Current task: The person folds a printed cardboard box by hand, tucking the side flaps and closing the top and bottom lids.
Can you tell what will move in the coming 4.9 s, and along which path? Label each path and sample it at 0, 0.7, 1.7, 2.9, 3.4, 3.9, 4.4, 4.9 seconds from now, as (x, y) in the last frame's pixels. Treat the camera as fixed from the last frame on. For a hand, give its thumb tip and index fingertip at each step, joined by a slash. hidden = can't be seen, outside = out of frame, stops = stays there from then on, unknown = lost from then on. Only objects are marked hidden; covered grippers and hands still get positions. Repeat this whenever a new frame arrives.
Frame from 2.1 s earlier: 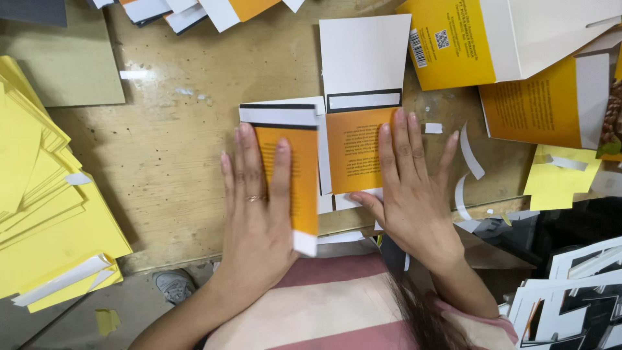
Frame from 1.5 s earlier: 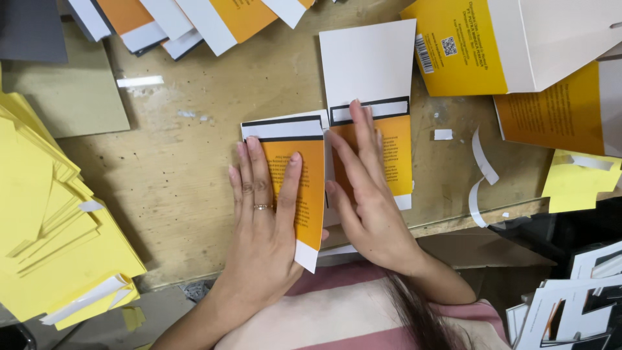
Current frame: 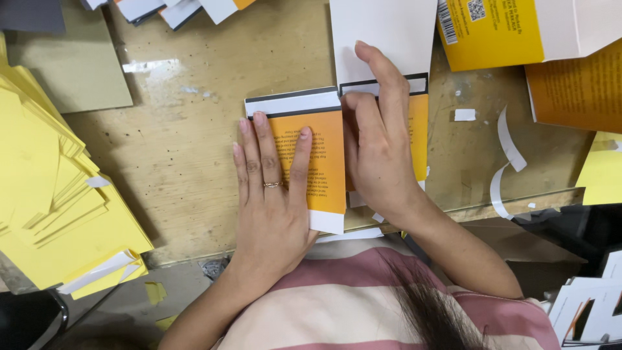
yellow printed coffee box with black flap: (340, 151) (338, 151) (329, 147) (332, 143) (335, 136) (365, 177) (348, 190) (344, 184)
white tape backing strip: hidden (484, 215) (509, 194) stops
left hand: (318, 189)/(306, 130) (323, 188)/(300, 130) (335, 248)/(282, 135) (368, 200)/(316, 111) (344, 194)/(236, 101) (317, 266)/(220, 139) (296, 240)/(306, 157) (245, 193)/(258, 154)
right hand: (342, 103)/(346, 111) (496, 257)/(486, 240) (345, 170)/(342, 121) (365, 206)/(331, 176) (410, 154)/(429, 105) (437, 210)/(449, 164) (438, 139)/(458, 56) (441, 142)/(448, 176)

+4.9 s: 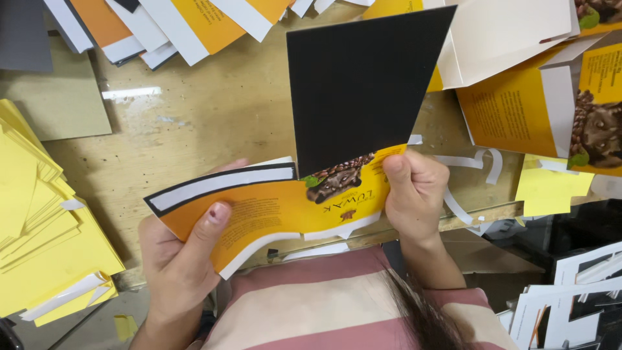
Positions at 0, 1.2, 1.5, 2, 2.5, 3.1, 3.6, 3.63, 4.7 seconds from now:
yellow printed coffee box with black flap: (311, 199) (327, 149) (325, 144) (338, 139) (340, 186) (335, 151) (335, 149) (329, 148) (292, 118)
left hand: (221, 209)/(234, 174) (317, 230)/(335, 234) (339, 219)/(343, 212) (328, 216)/(313, 231) (291, 215)/(298, 218) (271, 261)/(307, 199) (284, 219)/(294, 204) (294, 235)/(303, 217) (352, 200)/(342, 188)
right hand: (392, 162)/(404, 191) (411, 185)/(393, 207) (390, 195)/(377, 196) (379, 176)/(358, 178) (402, 157)/(392, 163) (347, 204)/(343, 204) (345, 211)/(344, 196) (358, 216)/(353, 205) (325, 221)/(333, 175)

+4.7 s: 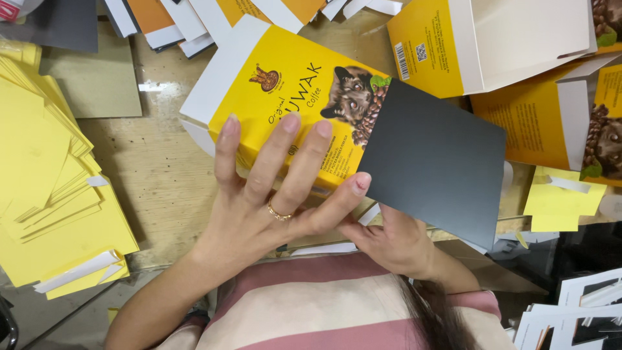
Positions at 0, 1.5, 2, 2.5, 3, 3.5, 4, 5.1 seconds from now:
yellow printed coffee box with black flap: (311, 112) (328, 223) (319, 223) (320, 199) (305, 192) (338, 198) (338, 196) (333, 201)
white tape backing strip: hidden (354, 254) (349, 219) (342, 194) (497, 229) hidden hidden hidden
left hand: (363, 194)/(358, 176) (298, 259)/(345, 156) (294, 228)/(337, 153) (288, 218)/(322, 126) (252, 261)/(214, 158) (292, 249)/(290, 200) (291, 246)/(292, 197) (305, 284)/(292, 198)
right hand: (333, 216)/(345, 172) (399, 300)/(374, 279) (401, 287)/(380, 260) (401, 225)/(412, 215) (569, 250)/(545, 236) (396, 244)/(410, 192) (403, 246)/(405, 195) (398, 272)/(402, 196)

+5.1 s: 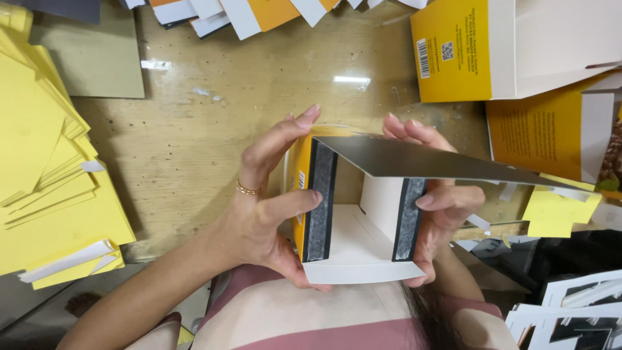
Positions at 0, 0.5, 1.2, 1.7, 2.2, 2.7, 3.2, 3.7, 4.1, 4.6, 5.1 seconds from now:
yellow printed coffee box with black flap: (358, 204) (360, 201) (361, 196) (364, 197) (364, 198) (312, 150) (302, 138) (344, 162) (351, 174) (382, 186) (370, 193)
white tape backing strip: hidden hidden (364, 250) (366, 251) (364, 246) (360, 241) (451, 255) (516, 265) hidden hidden hidden
left hand: (324, 289)/(318, 200) (336, 275)/(321, 201) (329, 238)/(318, 200) (334, 245)/(320, 200) (338, 280)/(305, 127) (347, 155)/(362, 159) (384, 172)/(391, 164) (352, 231)/(279, 105) (337, 269)/(303, 92) (349, 272)/(351, 137) (344, 269)/(348, 162)
right hand: (422, 281)/(428, 203) (417, 258)/(428, 203) (407, 242)/(431, 201) (408, 243)/(440, 205) (431, 223)/(429, 204) (371, 252)/(365, 247) (362, 249)/(365, 238) (534, 285)/(529, 283) (449, 312)/(505, 179) (459, 168)/(445, 139) (440, 269)/(422, 172)

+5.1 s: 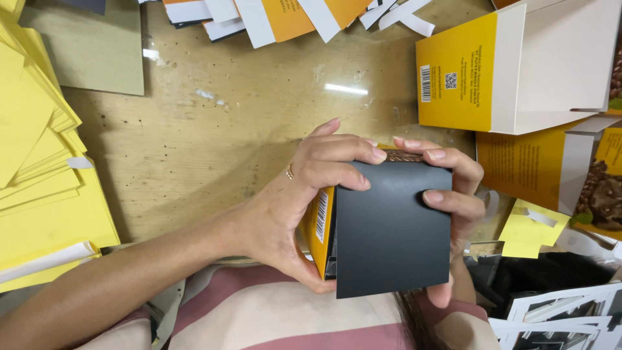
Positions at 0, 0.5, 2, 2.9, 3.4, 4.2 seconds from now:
yellow printed coffee box with black flap: (379, 219) (374, 214) (374, 212) (377, 215) (366, 207) outside
left hand: (347, 291)/(363, 189) (354, 293)/(361, 192) (336, 289)/(367, 211) (346, 289)/(360, 215) (352, 220)/(354, 151) (301, 138)/(320, 123)
right hand: (442, 297)/(429, 202) (435, 277)/(405, 222) (335, 305)/(325, 275) (390, 277)/(388, 216) (426, 235)/(360, 296) outside

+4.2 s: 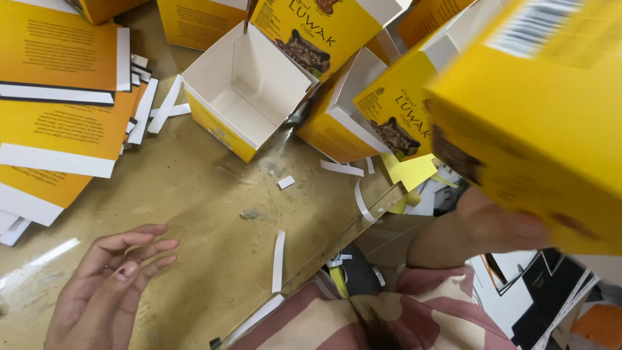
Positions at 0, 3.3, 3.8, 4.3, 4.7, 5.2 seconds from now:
flat printed coffee box blank: hidden hidden (174, 130) (263, 135) (183, 246) (189, 292)
right hand: (592, 255)/outside (284, 244)/(280, 242) (259, 227)/(276, 135) (326, 200)/(314, 223) (364, 244)/(362, 250) (275, 267)/(256, 235)

